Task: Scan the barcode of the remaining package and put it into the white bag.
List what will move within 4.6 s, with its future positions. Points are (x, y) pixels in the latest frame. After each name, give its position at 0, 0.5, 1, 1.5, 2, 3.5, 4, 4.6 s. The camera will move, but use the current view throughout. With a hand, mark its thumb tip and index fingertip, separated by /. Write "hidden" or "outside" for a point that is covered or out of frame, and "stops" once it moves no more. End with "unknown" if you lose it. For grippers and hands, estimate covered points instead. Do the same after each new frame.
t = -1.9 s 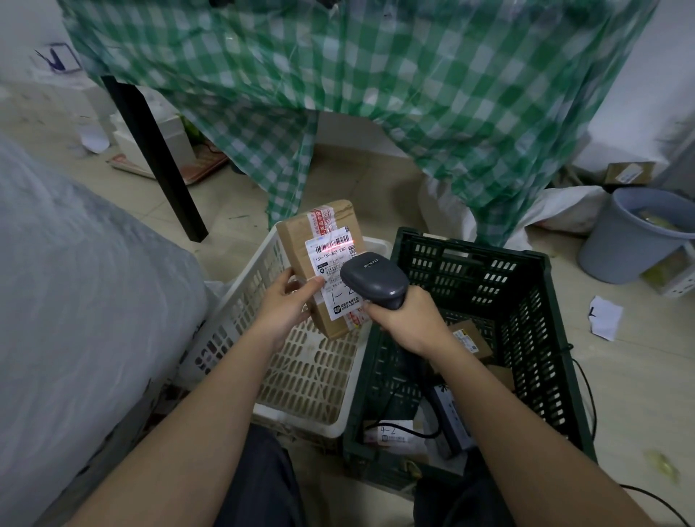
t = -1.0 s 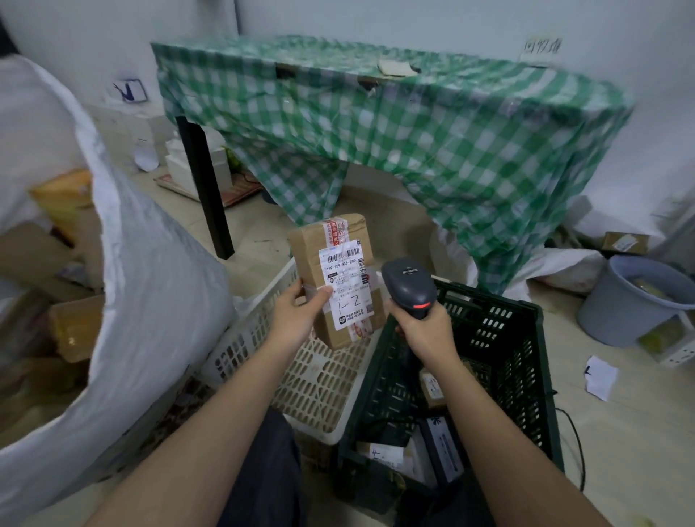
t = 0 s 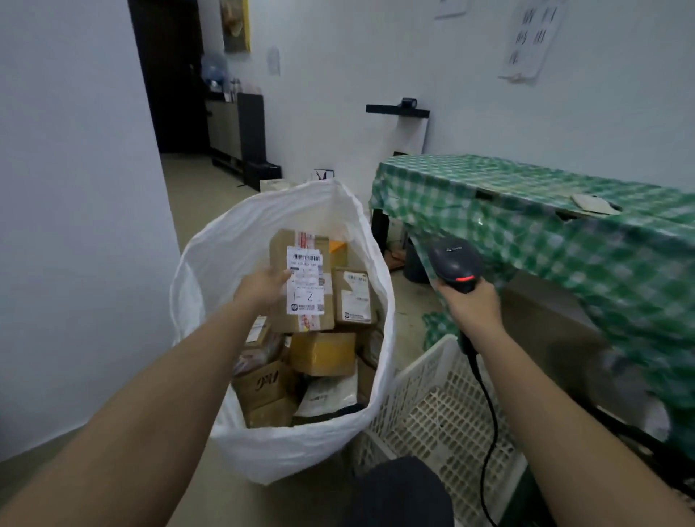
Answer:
black handheld barcode scanner: (456, 264) (538, 334) outside outside outside (621, 413) (552, 416) (547, 414)
cardboard box with red-printed tape marked 1-2: (302, 281) (291, 303) stops
cardboard box marked 5-2: outside outside outside outside outside (553, 401) (506, 388) (501, 388)
left hand: (290, 263)/(283, 276) (433, 264)/(431, 249) (634, 435)/(623, 418) outside/(589, 505) outside (536, 411)/(528, 382) (495, 402)/(486, 374) (488, 399)/(479, 370)
right hand: (434, 279)/(444, 277) (514, 349)/(525, 349) outside outside outside (588, 412)/(600, 421) (533, 426)/(543, 443) (534, 428)/(543, 449)

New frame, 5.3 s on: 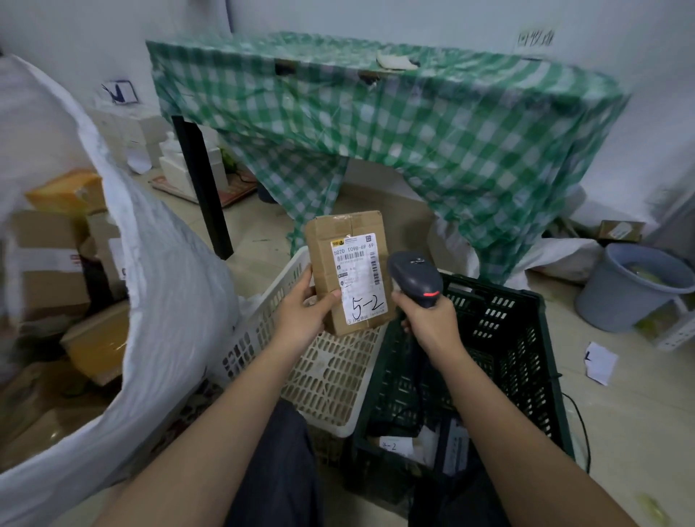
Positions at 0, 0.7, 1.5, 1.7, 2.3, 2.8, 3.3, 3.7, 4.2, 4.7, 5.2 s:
black handheld barcode scanner: (416, 278) (211, 150) (307, 213) (357, 229) (506, 331) (495, 372) (492, 380) (507, 370) (485, 284) (432, 313) (419, 322)
cardboard box marked 5-2: (351, 273) outside (133, 267) stops
black and grey box marked 5-1: (453, 448) (453, 448) (453, 448) (453, 448) (453, 448) (454, 454) (456, 451) (456, 420) (410, 309) (389, 335) (384, 349)
left hand: (342, 290)/(320, 256) outside (48, 197)/(51, 174) (197, 202)/(198, 178) (438, 342)/(433, 330) (465, 430)/(451, 409) (484, 450)/(457, 407) (468, 417)/(442, 369) (419, 324)/(382, 265) (378, 352)/(388, 307) (380, 343)/(382, 318)
right hand: (393, 295)/(399, 295) (183, 184)/(203, 174) (284, 237)/(302, 240) (334, 251)/(349, 250) (486, 349)/(493, 348) (479, 384)/(488, 385) (477, 391)/(486, 394) (489, 377)/(495, 377) (457, 291)/(464, 291) (404, 305)/(408, 323) (404, 347)/(411, 338)

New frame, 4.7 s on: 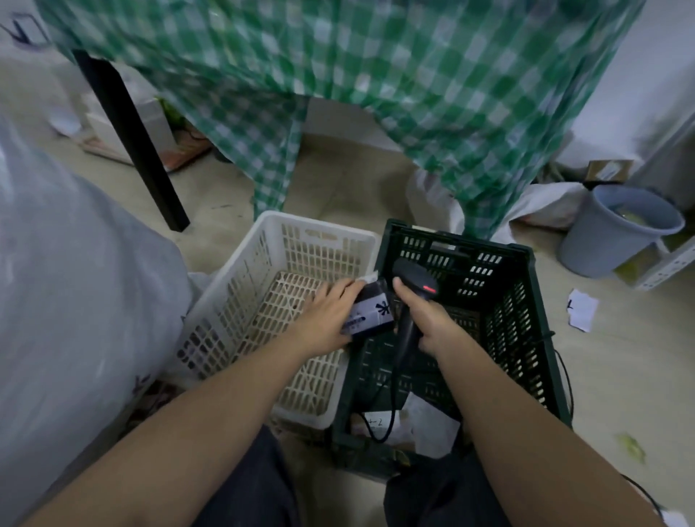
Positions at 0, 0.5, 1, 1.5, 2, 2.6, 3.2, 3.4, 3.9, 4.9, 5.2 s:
black handheld barcode scanner: (415, 283) (401, 294) (403, 290) (393, 287) (389, 274) (378, 260) (363, 279) (364, 274) (407, 223) (133, 75) (178, 95)
black and grey box marked 5-1: (367, 310) (362, 323) (358, 323) (352, 322) (346, 294) (321, 279) (309, 276) (310, 275) (307, 240) outside outside
left hand: (355, 333)/(364, 280) (357, 322)/(358, 293) (350, 322)/(322, 296) (336, 313)/(323, 301) (338, 295)/(316, 269) (317, 294)/(278, 261) (307, 291)/(269, 262) (308, 289)/(269, 258) (307, 252)/(251, 205) outside outside
right hand: (383, 277)/(388, 296) (385, 324)/(392, 312) (384, 316)/(395, 304) (376, 311)/(382, 302) (371, 301)/(378, 290) (360, 279)/(370, 278) (360, 306)/(365, 315) (356, 303)/(364, 310) (369, 247)/(382, 255) (91, 113)/(134, 116) (154, 136)/(174, 139)

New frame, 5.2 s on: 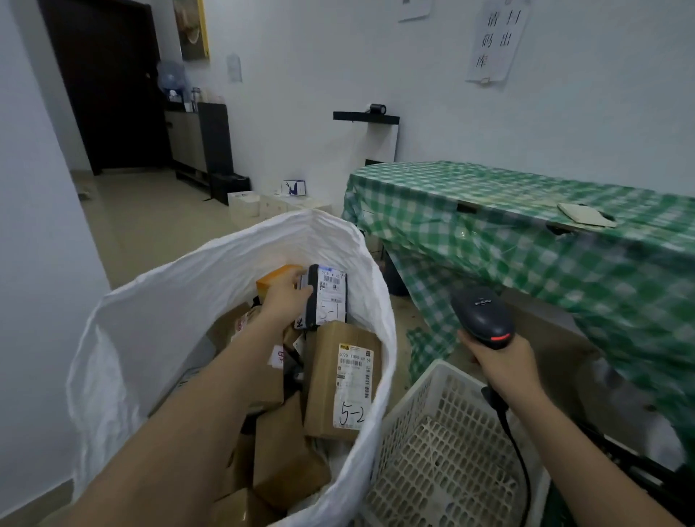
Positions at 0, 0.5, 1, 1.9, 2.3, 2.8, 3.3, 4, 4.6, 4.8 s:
black handheld barcode scanner: (483, 317) (627, 387) outside outside outside outside outside outside outside outside
black and grey box marked 5-1: (321, 296) (340, 319) hidden hidden hidden hidden hidden hidden hidden hidden
left hand: (311, 283)/(307, 270) (520, 333)/(512, 316) outside outside outside outside outside outside outside outside
right hand: (459, 335)/(469, 339) (591, 406)/(600, 412) outside outside outside outside outside outside outside outside

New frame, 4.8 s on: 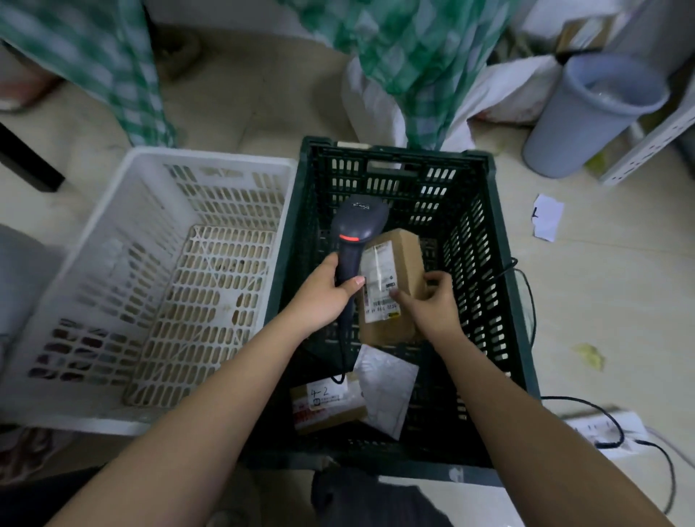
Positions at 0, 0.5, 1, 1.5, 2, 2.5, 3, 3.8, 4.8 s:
black handheld barcode scanner: (357, 227) (192, 138) (134, 194) (199, 237) (206, 221) (115, 175) (113, 202) (155, 230) (148, 225)
cardboard box with yellow-cornered label: (391, 288) (301, 267) (252, 283) (260, 286) (270, 238) (247, 227) (230, 245) (264, 221) (260, 216)
left hand: (363, 273)/(360, 254) (217, 220)/(214, 194) (160, 253)/(167, 242) (218, 279)/(221, 270) (221, 273)/(221, 256) (139, 262)/(133, 234) (132, 263)/(128, 249) (160, 280)/(160, 260) (158, 281)/(156, 264)
right hand: (392, 288)/(425, 276) (314, 252)/(339, 208) (268, 252)/(282, 229) (265, 256)/(316, 222) (306, 218)/(336, 210) (307, 157)/(301, 142) (262, 210)/(258, 155) (309, 181)/(322, 152) (300, 176)/(318, 142)

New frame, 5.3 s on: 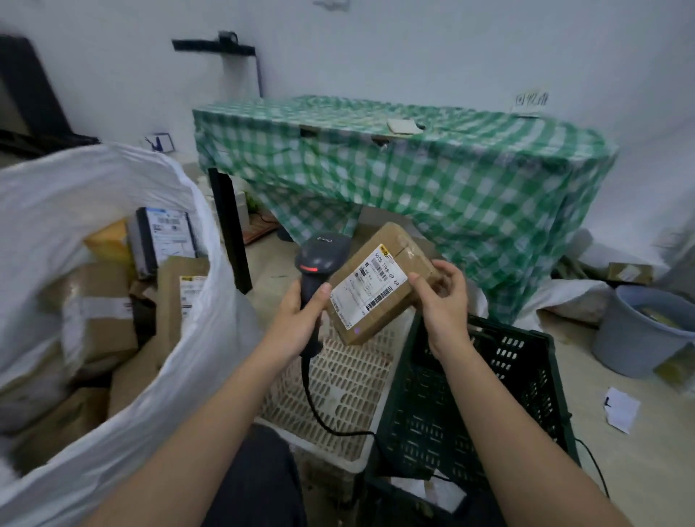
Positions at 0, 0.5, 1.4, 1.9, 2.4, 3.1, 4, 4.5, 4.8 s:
black handheld barcode scanner: (321, 260) (1, 173) outside (82, 190) (422, 151) (475, 383) (470, 405) (494, 338) (451, 312)
cardboard box with yellow-cornered label: (380, 283) (215, 169) (138, 297) (129, 299) (129, 299) hidden hidden hidden hidden
small cardboard box with red-printed tape marked 4-2: (413, 488) (413, 488) (413, 488) (413, 488) (413, 488) (413, 488) (435, 475) (447, 368) (407, 323)
left hand: (328, 283)/(330, 282) (38, 218)/(52, 212) outside (115, 230)/(115, 218) (426, 193)/(437, 186) (456, 424)/(450, 413) (444, 495)/(430, 459) (445, 378)/(429, 343) (403, 356)/(396, 305)
right hand: (409, 274)/(429, 261) (254, 155)/(285, 137) (137, 312)/(122, 284) (156, 221)/(140, 216) (425, 217)/(438, 171) (476, 410)/(474, 399) (468, 428)/(471, 423) (471, 349)/(473, 346) (430, 321)/(432, 320)

